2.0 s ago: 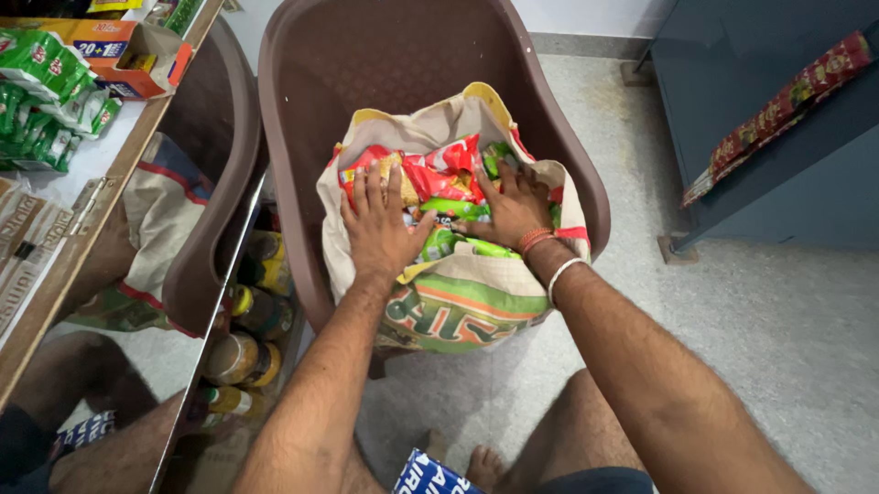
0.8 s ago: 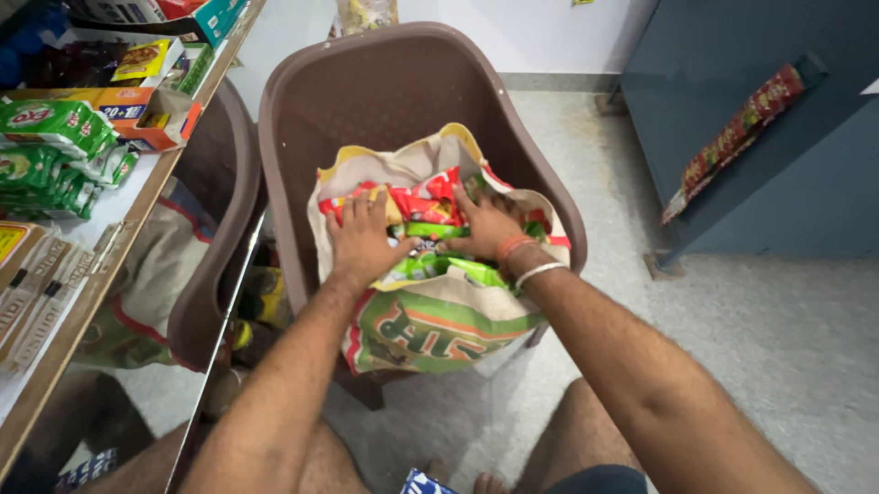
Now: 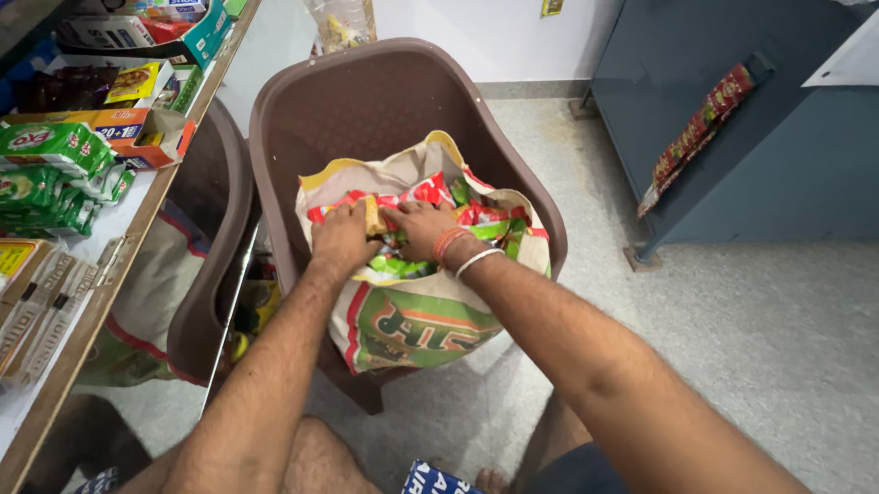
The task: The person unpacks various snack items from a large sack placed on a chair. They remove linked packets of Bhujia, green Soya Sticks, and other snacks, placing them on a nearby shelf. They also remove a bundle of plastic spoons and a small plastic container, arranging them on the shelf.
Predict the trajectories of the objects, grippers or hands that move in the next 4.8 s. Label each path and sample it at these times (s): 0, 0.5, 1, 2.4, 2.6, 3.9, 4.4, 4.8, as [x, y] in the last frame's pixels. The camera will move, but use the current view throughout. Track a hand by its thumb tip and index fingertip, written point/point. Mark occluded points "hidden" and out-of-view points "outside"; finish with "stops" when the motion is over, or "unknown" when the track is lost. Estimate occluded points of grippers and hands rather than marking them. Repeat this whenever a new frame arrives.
strip of red Bhujia snack packets: [382, 213] [386, 215] [396, 192] [397, 146] [396, 137] [372, 95] [353, 75] [365, 64]
left hand: [378, 249]/[361, 203] [376, 241]/[357, 208] [393, 209]/[370, 182] [387, 147]/[353, 107] [385, 135]/[351, 94] [349, 93]/[335, 66] [324, 49]/[305, 16] outside
right hand: [398, 254]/[384, 208] [410, 257]/[398, 204] [420, 210]/[414, 170] [412, 166]/[426, 116] [423, 149]/[434, 120] [410, 56]/[418, 14] [387, 37]/outside [407, 27]/outside

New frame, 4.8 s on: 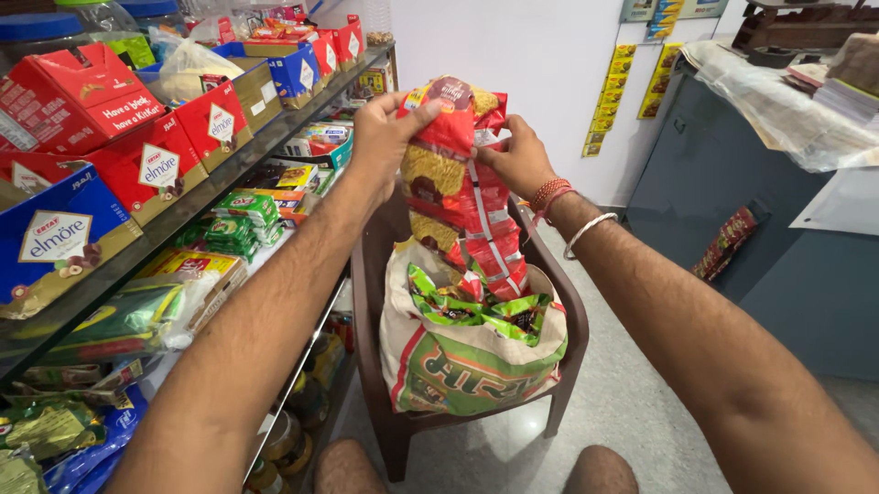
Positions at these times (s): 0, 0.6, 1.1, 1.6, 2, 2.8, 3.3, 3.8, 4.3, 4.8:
strip of red Bhujia snack packets: [450, 172] [448, 182] [441, 185] [414, 179] [378, 180] [381, 157] [391, 158] [373, 130] [358, 161] [328, 126]
left hand: [434, 106]/[433, 96] [433, 95]/[435, 81] [422, 127]/[411, 102] [400, 141]/[379, 95] [345, 78]/[312, 29] [306, 52]/[278, 2] [321, 81]/[326, 116] [357, 59]/[373, 97] [298, 25]/[306, 46] outside
right hand: [477, 152]/[494, 132] [447, 158]/[466, 128] [437, 137]/[440, 133] [409, 94]/[413, 84] [374, 99]/[397, 47] [393, 101]/[390, 101] [389, 13]/[382, 30] [356, 27]/[350, 38] [357, 34]/[360, 58] [345, 99]/[348, 97]

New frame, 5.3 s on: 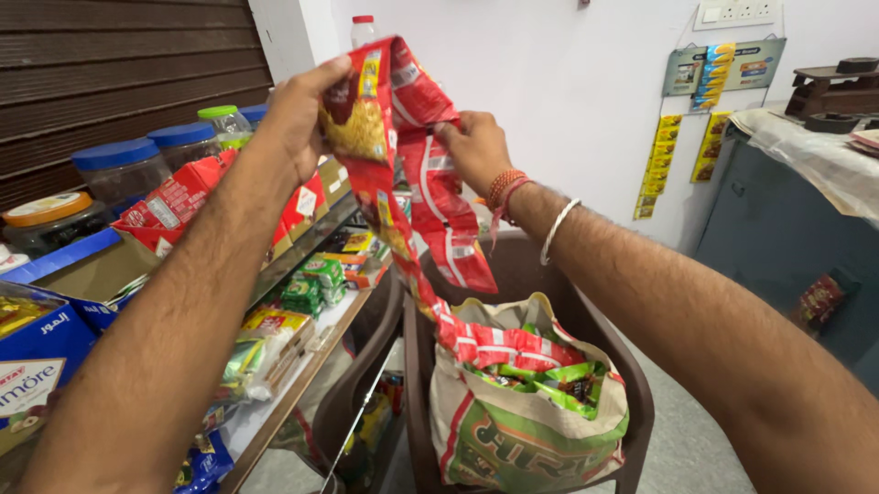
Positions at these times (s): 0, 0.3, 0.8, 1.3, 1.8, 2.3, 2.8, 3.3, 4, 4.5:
strip of red Bhujia snack packets: [391, 172] [381, 191] [405, 200] [392, 200] [383, 184] [374, 187] [403, 211] [372, 197] [344, 191] [338, 174]
left hand: [341, 63]/[356, 78] [357, 135]/[369, 141] [344, 96]/[404, 108] [369, 97]/[396, 96] [341, 55]/[346, 76] [335, 36]/[355, 62] [374, 113]/[394, 124] [334, 89]/[324, 96] [305, 79]/[308, 75] [295, 70]/[284, 73]
right hand: [441, 126]/[444, 139] [460, 84]/[452, 87] [418, 51]/[407, 60] [425, 58]/[412, 86] [400, 76]/[393, 115] [367, 142]/[371, 133] [403, 97]/[426, 101] [350, 119]/[394, 58] [370, 145]/[363, 47] [350, 105]/[346, 55]

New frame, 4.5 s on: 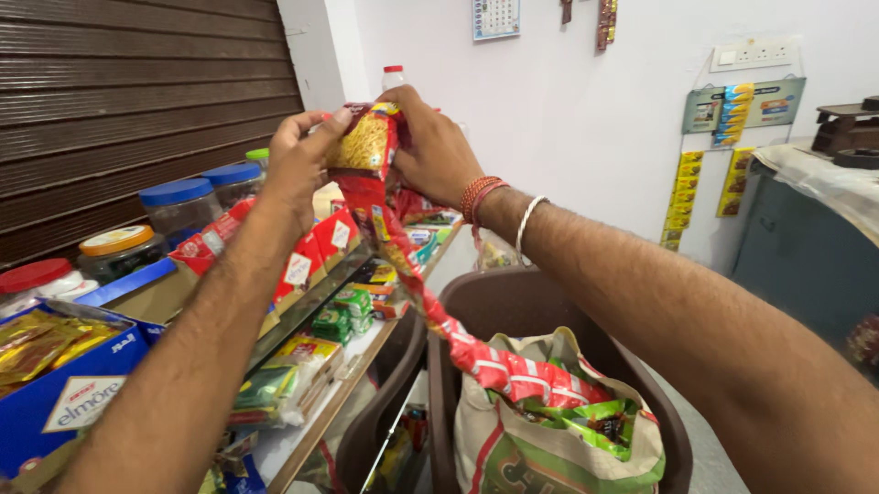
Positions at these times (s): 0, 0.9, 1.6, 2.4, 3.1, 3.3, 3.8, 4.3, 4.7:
strip of red Bhujia snack packets: [374, 206] [382, 217] [341, 234] [341, 256] [329, 261] [324, 250] [344, 253] [351, 259] [342, 247]
left hand: [341, 114]/[329, 116] [362, 187]/[371, 162] [308, 180]/[285, 161] [308, 229]/[295, 201] [279, 210]/[264, 193] [269, 196]/[288, 185] [280, 205]/[287, 188] [274, 188]/[296, 183] [255, 170]/[292, 176]
right hand: [388, 144]/[386, 101] [364, 122]/[364, 95] [323, 162]/[321, 162] [314, 192]/[311, 193] [294, 221]/[294, 196] [317, 247]/[326, 198] [319, 216]/[329, 176] [335, 265]/[338, 181] [330, 262]/[319, 184]

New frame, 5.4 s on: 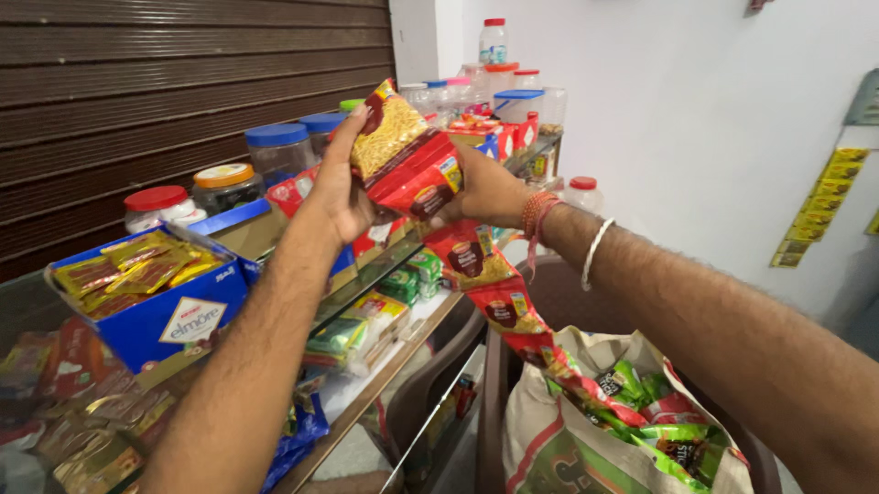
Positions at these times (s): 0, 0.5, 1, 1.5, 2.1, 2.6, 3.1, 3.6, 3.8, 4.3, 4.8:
strip of red Bhujia snack packets: [433, 203] [447, 201] [471, 214] [473, 194] [463, 187] [471, 203] [498, 198] [459, 220] [453, 227] [452, 223] [438, 218]
left hand: [358, 104]/[406, 123] [341, 112]/[397, 144] [452, 197]/[422, 148] [456, 152]/[438, 137] [413, 95]/[406, 89] [411, 101]/[422, 111] [493, 175]/[476, 150] [424, 140]/[433, 149] [412, 138]/[422, 151] [405, 125]/[425, 130] [419, 144]/[422, 134]
right hand: [434, 225]/[423, 152] [432, 195]/[432, 161] [428, 130]/[425, 129] [428, 95]/[427, 99] [453, 206]/[475, 140] [472, 184]/[474, 160] [473, 108]/[479, 130] [439, 147]/[460, 120] [438, 194]/[432, 152] [445, 199]/[454, 142] [420, 139]/[446, 105]

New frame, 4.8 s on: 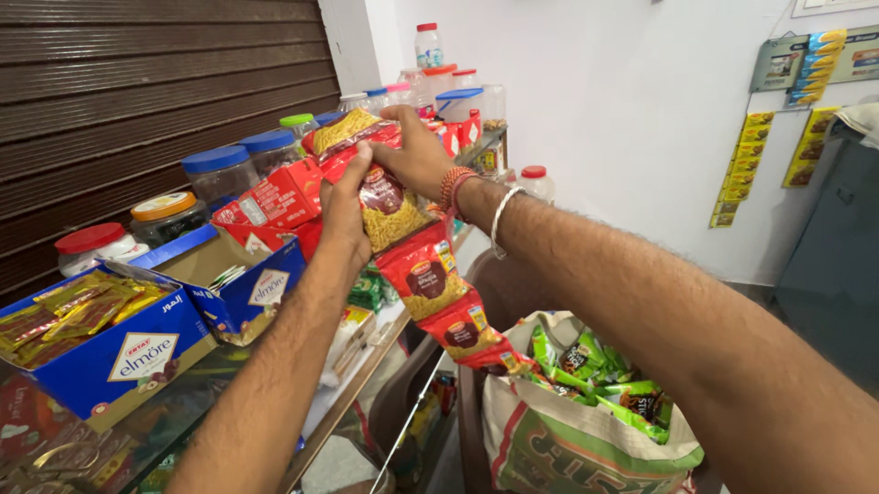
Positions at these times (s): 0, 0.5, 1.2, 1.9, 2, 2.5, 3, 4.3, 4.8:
strip of red Bhujia snack packets: [391, 220] [396, 212] [393, 222] [397, 209] [401, 204] [413, 190] [368, 169] outside outside
left hand: [361, 150]/[364, 140] [371, 139]/[338, 126] [341, 115]/[318, 114] [361, 93]/[378, 94] [362, 95]/[385, 98] [397, 116]/[354, 69] [320, 70]/[266, 45] outside outside
right hand: [362, 145]/[384, 110] [358, 105]/[361, 122] [378, 223]/[392, 104] [385, 170]/[402, 110] [386, 151]/[402, 103] [393, 96]/[430, 63] [340, 90]/[386, 33] outside outside

